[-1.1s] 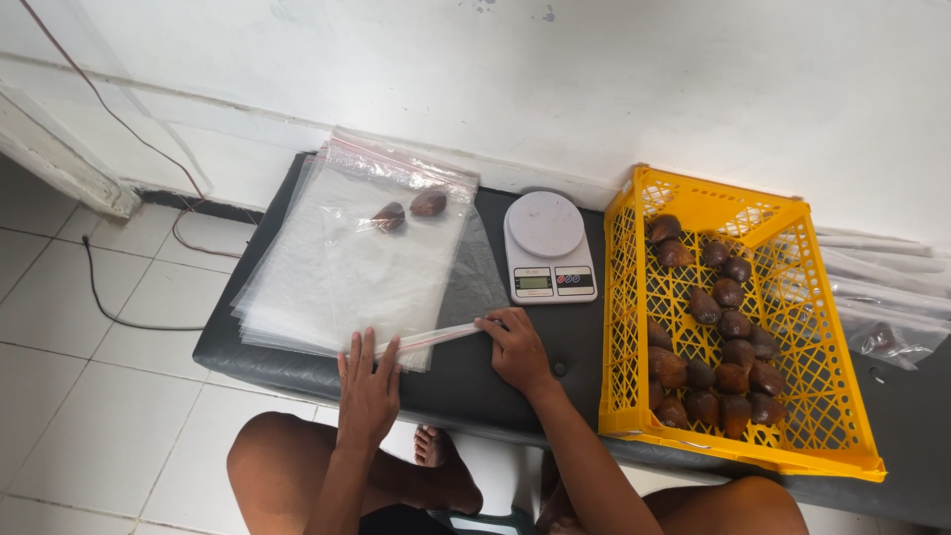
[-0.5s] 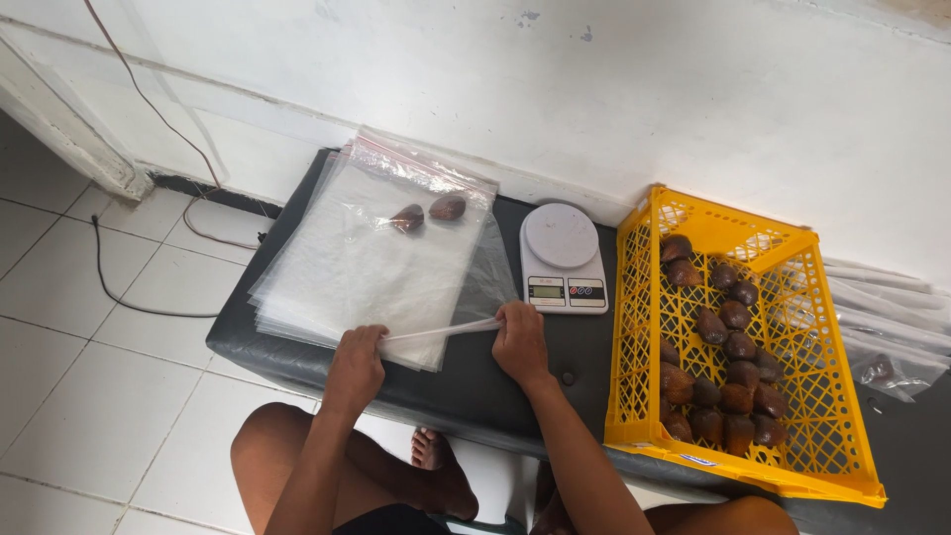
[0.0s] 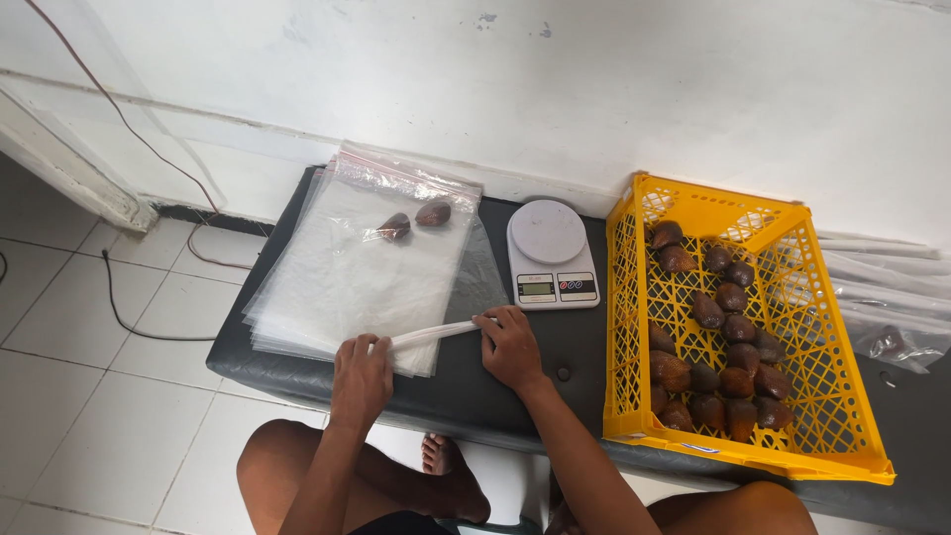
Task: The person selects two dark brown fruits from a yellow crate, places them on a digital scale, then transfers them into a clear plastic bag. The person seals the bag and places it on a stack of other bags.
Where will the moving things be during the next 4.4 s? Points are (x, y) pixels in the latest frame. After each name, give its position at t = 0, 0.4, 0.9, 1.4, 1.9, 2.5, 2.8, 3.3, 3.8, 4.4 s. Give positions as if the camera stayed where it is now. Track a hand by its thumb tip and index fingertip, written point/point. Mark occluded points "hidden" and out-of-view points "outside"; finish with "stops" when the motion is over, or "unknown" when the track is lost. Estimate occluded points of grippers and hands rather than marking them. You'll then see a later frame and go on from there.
clear plastic bag with two brown fruits: (425, 273) (432, 271) (439, 271) (435, 271) (428, 282) (427, 283) (430, 282) (439, 284) (440, 285) (435, 293)
left hand: (384, 359)/(387, 345) (385, 344)/(387, 339) (396, 346)/(397, 340) (391, 337)/(390, 332) stops

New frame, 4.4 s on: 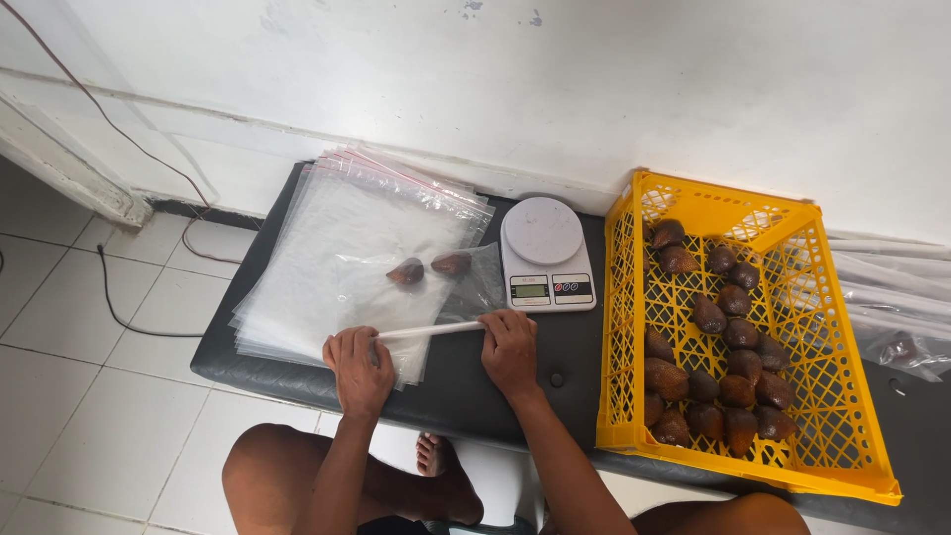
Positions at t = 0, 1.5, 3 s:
clear plastic bag with two brown fruits: (426, 294) (423, 305) (430, 314)

